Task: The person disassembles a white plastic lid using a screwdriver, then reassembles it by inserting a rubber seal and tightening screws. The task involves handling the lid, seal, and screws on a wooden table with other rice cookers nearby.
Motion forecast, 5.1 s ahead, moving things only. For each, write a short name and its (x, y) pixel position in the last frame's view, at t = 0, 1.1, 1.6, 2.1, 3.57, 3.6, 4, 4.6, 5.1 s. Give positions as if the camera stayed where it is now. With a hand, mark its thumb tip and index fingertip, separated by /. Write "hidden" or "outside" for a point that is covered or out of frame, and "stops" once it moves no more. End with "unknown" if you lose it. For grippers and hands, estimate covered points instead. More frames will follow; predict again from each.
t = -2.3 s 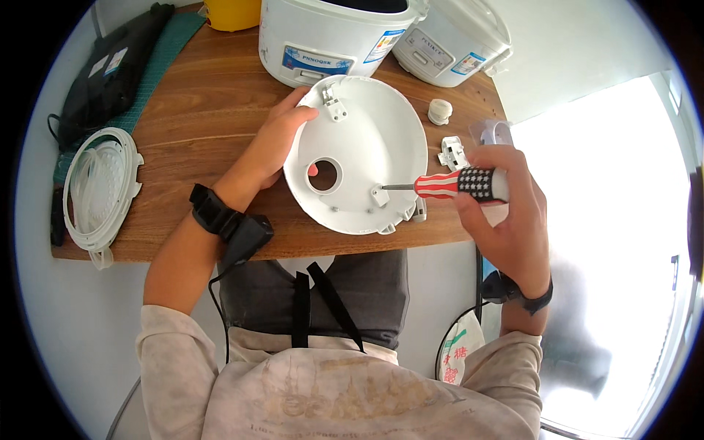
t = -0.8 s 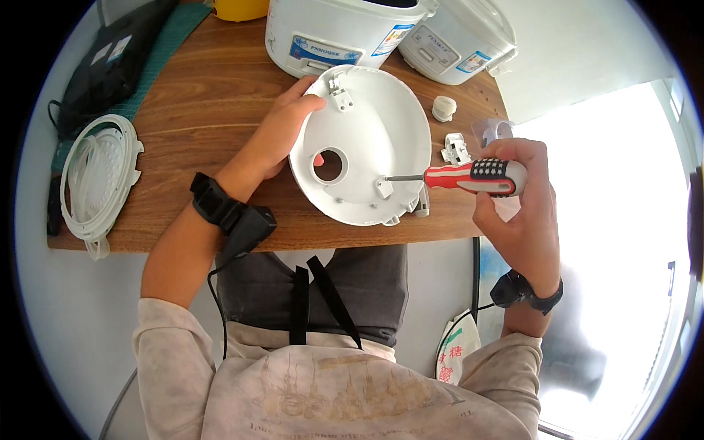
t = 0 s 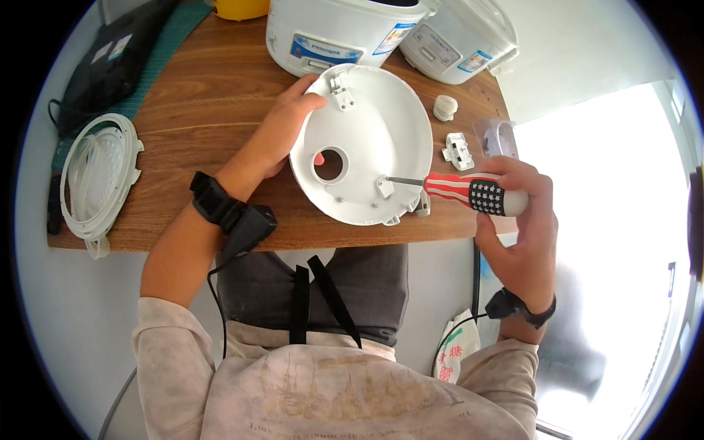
red stars-and-stripes screwdriver: (462, 190) (464, 188) (474, 191) (435, 202) (449, 180) (450, 180) (450, 168) (456, 162) (475, 161)
small metal screw: (387, 178) (388, 178) (390, 182) (353, 210) (367, 190) (367, 190) (365, 172) (365, 155) hidden
left hand: (323, 97)/(338, 86) (328, 95)/(336, 82) (327, 96)/(335, 82) (328, 97)/(336, 83) (322, 86)/(326, 88) (321, 85)/(320, 84) (339, 114)/(339, 99) (355, 165)/(355, 156) (355, 145)/(350, 145)
right hand: (476, 205)/(501, 165) (474, 196)/(505, 160) (493, 207)/(523, 177) (459, 199)/(480, 181) (495, 158)/(494, 158) (496, 158)/(495, 158) (503, 154)/(501, 153) (514, 155)/(511, 150) (530, 157)/(528, 154)

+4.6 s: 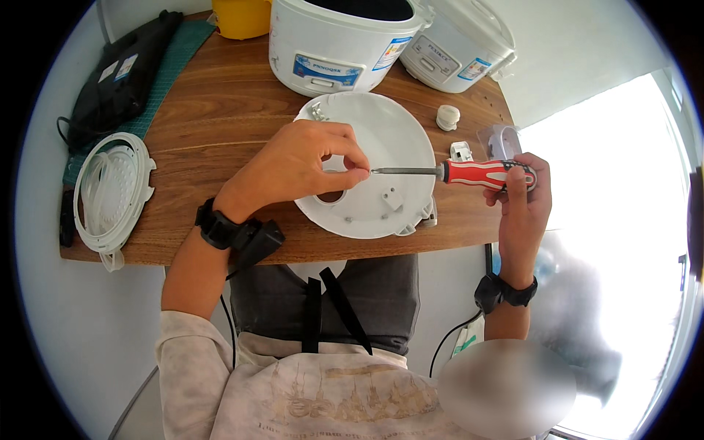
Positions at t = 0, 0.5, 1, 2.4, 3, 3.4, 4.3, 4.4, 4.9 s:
red stars-and-stripes screwdriver: (460, 173) (479, 171) (481, 191) (453, 201) (450, 215) (458, 203) (458, 189) (455, 189) (460, 195)
left hand: (362, 180)/(361, 171) (360, 161)/(355, 161) (301, 88)/(290, 91) (318, 94)/(324, 125) (327, 97)/(341, 119) (326, 99)/(338, 121) (322, 95)/(335, 116) stops
right hand: (515, 163)/(513, 158) (532, 165)/(530, 161) (512, 182)/(532, 165) (464, 204)/(486, 168) (447, 220)/(481, 208) (463, 210)/(497, 181) (468, 193)/(494, 166) (471, 200)/(492, 168) (468, 205)/(496, 171)

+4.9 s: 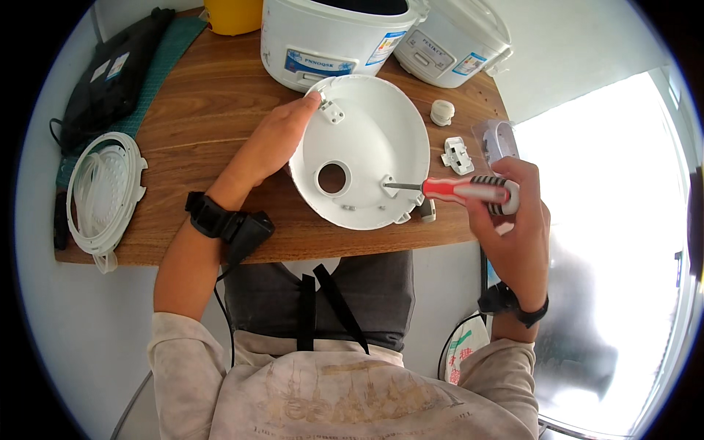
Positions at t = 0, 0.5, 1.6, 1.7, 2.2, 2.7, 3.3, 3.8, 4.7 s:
red stars-and-stripes screwdriver: (454, 191) (453, 194) (454, 195) (451, 194) (456, 190) (457, 192) (467, 191) (459, 183) (478, 180)
small metal screw: (384, 185) (385, 183) (386, 178) (386, 177) (385, 178) (385, 179) (384, 174) (370, 165) (361, 192)
left hand: (315, 91)/(324, 108) (317, 90)/(327, 109) (317, 96)/(325, 107) (318, 96)/(325, 107) (316, 95)/(324, 106) (315, 94)/(322, 106) (314, 91)/(298, 114) (345, 134)/(344, 121) (355, 192)/(354, 187)
right hand: (463, 201)/(491, 167) (466, 207)/(485, 168) (464, 209)/(486, 171) (458, 211)/(483, 171) (474, 207)/(497, 180) (479, 210)/(496, 185) (497, 219)/(523, 194) (492, 208)/(518, 184) (509, 209)/(537, 188)

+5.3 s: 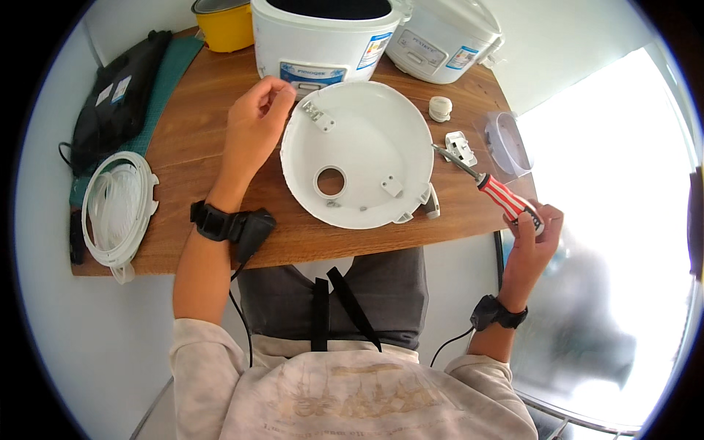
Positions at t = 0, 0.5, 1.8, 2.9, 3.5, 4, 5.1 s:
white plastic lid with round hole: (357, 155) (355, 155) (212, 157) (171, 96) stops
red stars-and-stripes screwdriver: (492, 188) (471, 197) (448, 183) stops
white plastic retaining ring: (119, 209) (119, 209) (119, 209) (119, 209) (125, 200) (136, 203) (320, 186)
translucent rubber seal: (113, 219) (113, 219) (113, 219) (113, 219) (115, 222) (126, 225) (312, 201)
perforated round metal plate: (123, 207) (123, 207) (123, 207) (123, 207) (127, 202) (138, 204) (327, 189)
left hand: (293, 93)/(294, 98) (303, 112)/(295, 110) (148, 147)/(159, 144) (116, 132)/(120, 133) (89, 212)/(94, 222) (109, 223)/(107, 220) (271, 205)/(254, 163)
right hand: (520, 213)/(534, 211) (480, 213)/(490, 218) (446, 197)/(460, 195) (447, 200)/(460, 196) (461, 199)/(475, 187) (397, 210)/(409, 189) (375, 231)/(369, 206)

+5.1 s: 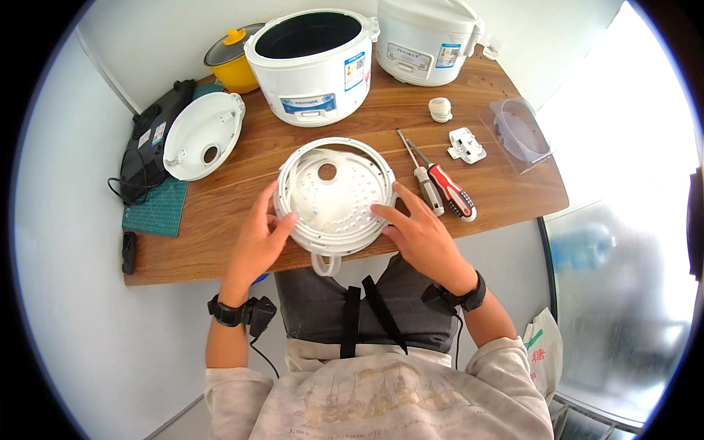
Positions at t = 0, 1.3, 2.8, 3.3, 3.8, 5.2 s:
white plastic retaining ring: (336, 197) (230, 241) (238, 227) (248, 225) (272, 221) (344, 197)
translucent rubber seal: (322, 209) (323, 189) (326, 200) (322, 172) (373, 163) (402, 201)
perforated round metal plate: (337, 198) (366, 186) stops
left hand: (292, 216)/(277, 183) (194, 267)/(187, 266) (205, 250)/(200, 232) (217, 250)/(211, 233) (239, 248)/(229, 227) (299, 212)/(293, 186)
right hand: (387, 233)/(376, 209) (313, 266)/(285, 245) (354, 191)/(355, 182) (355, 157)/(364, 147) (400, 138)/(402, 127) (436, 194)/(443, 172)

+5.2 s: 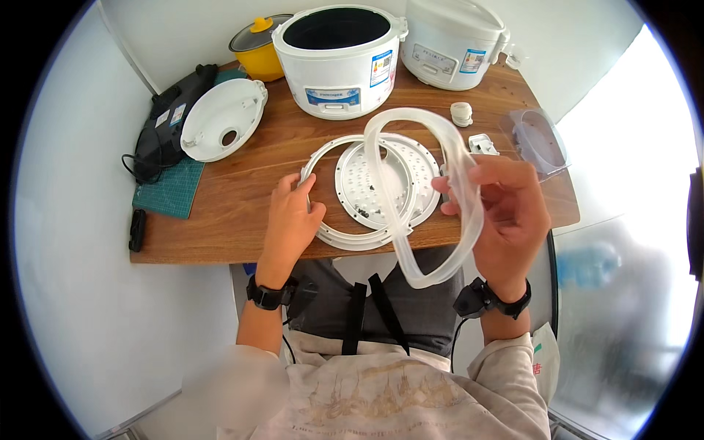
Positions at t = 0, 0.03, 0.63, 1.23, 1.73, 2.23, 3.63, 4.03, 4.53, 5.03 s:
translucent rubber seal: (424, 196) (419, 198) (383, 211) (357, 205) (358, 192) (360, 187) (361, 204) (362, 210) (358, 197) (361, 199)
left hand: (313, 205)/(309, 177) (314, 205)/(310, 178) (329, 203)/(336, 182) (294, 181)/(293, 172) (303, 169)/(302, 162) (297, 179)/(299, 164) (308, 233)/(310, 224) (320, 233)/(315, 212) (313, 208)/(311, 184) (313, 205)/(311, 202)
right hand: (455, 194)/(464, 172) (450, 195)/(459, 173) (428, 189)/(429, 162) (412, 184)/(405, 163) (405, 167)/(404, 151) (421, 171)/(424, 133) (415, 209)/(416, 201) (413, 212)/(409, 198) (403, 189)/(399, 175) (401, 189)/(414, 175)

